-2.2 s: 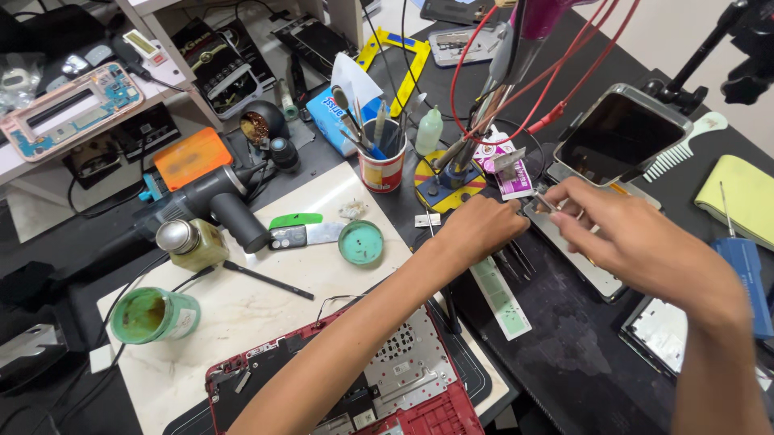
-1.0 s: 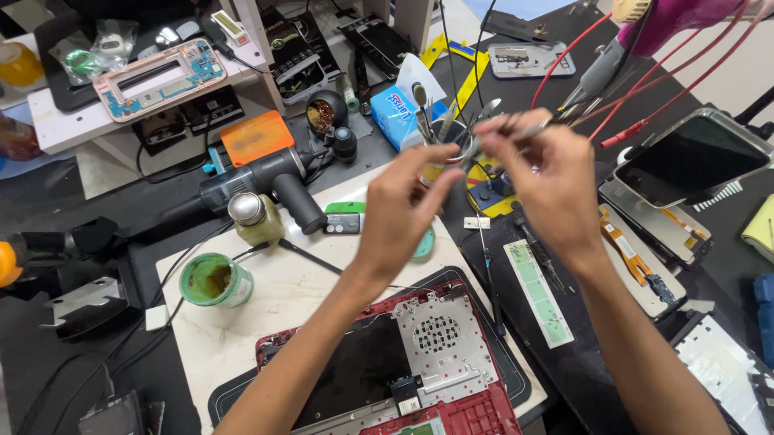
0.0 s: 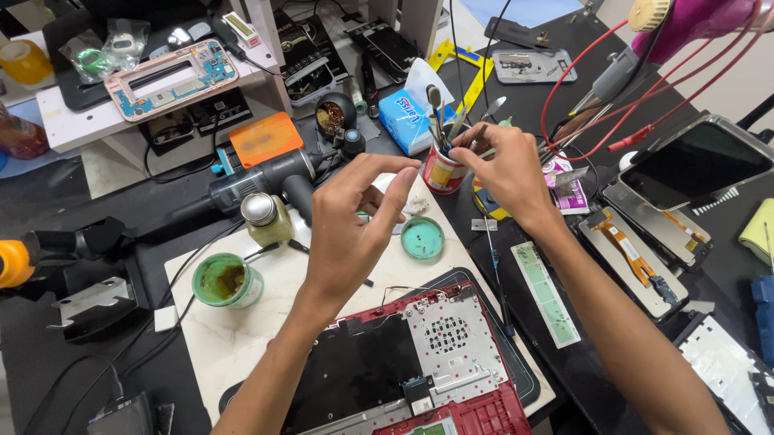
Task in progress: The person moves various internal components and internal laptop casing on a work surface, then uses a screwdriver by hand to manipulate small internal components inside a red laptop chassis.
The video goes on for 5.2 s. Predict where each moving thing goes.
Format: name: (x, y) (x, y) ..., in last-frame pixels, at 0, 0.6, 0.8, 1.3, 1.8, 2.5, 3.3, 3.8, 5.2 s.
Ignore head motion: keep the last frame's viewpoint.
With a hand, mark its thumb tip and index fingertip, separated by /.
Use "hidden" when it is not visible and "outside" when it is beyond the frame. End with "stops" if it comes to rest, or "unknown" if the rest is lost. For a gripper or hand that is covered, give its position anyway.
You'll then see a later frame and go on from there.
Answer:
black precision screwdriver: (559, 256) (559, 256) (559, 256) (568, 221) (578, 229) (608, 198) (478, 139) (471, 152) (471, 152)
flat metal pry blade: (380, 228) (380, 228) (380, 228) (380, 228) (380, 228) (380, 228) (380, 228) (380, 228) (404, 207)
left hand: (411, 178)/(415, 169) (416, 176)/(417, 168) (427, 178)/(428, 173) (517, 260)/(508, 253) (553, 265)/(546, 258) (509, 295)/(524, 282) (426, 302)/(419, 286) (398, 296)/(392, 282) (408, 219)/(404, 207)
right hand: (454, 150)/(457, 143) (511, 173)/(516, 158) (549, 238)/(551, 225) (559, 243)/(557, 232) (564, 235)/(565, 228) (594, 207)/(596, 187) (489, 138)/(501, 131) (479, 178)/(480, 160) (446, 253)/(452, 218)

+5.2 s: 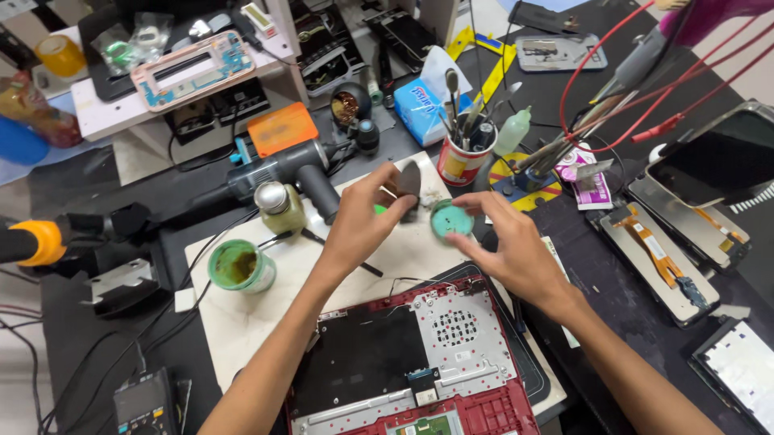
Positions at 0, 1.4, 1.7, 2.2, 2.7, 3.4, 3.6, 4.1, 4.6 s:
flat metal pry blade: (408, 188) (471, 146) hidden hidden hidden hidden hidden hidden hidden
thin black brush: (351, 257) (351, 257) (351, 257) (351, 257) (351, 257) (456, 169) (518, 132) (457, 152) hidden
left hand: (413, 202)/(409, 191) (379, 243)/(372, 242) (340, 328)/(335, 316) (316, 402)/(311, 374) (307, 394)/(308, 376) (303, 389)/(308, 372) (300, 386)/(303, 367) (296, 394)/(298, 377) outside/(319, 426)
right hand: (450, 236)/(457, 202) (489, 145)/(478, 136) (490, 265)/(478, 246) (482, 336)/(493, 309) (430, 291)/(437, 274) (447, 202)/(450, 160) (499, 154)/(546, 105) (472, 158)/(460, 137) (481, 373)/(480, 334)

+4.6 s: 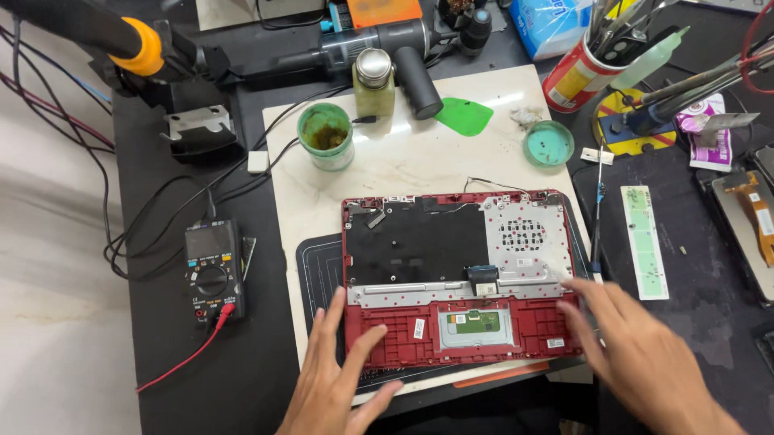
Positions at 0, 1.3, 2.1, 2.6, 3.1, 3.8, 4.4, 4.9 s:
red laptop chassis: (460, 282) (482, 308) (477, 307) (472, 315) (460, 308) (464, 302) stops
left hand: (396, 386)/(381, 330) (404, 401)/(370, 350) (411, 395)/(381, 355) (404, 377)/(375, 341) (355, 248)/(346, 228) (346, 227)/(349, 221) (382, 246)/(369, 228) (426, 230)/(429, 211)
right hand: (561, 315)/(568, 278) (611, 384)/(611, 319) (602, 384)/(600, 336) (584, 289)/(584, 257) (558, 216)/(548, 207) (558, 225)/(551, 200) (515, 389)/(512, 349) (512, 410)/(483, 384)

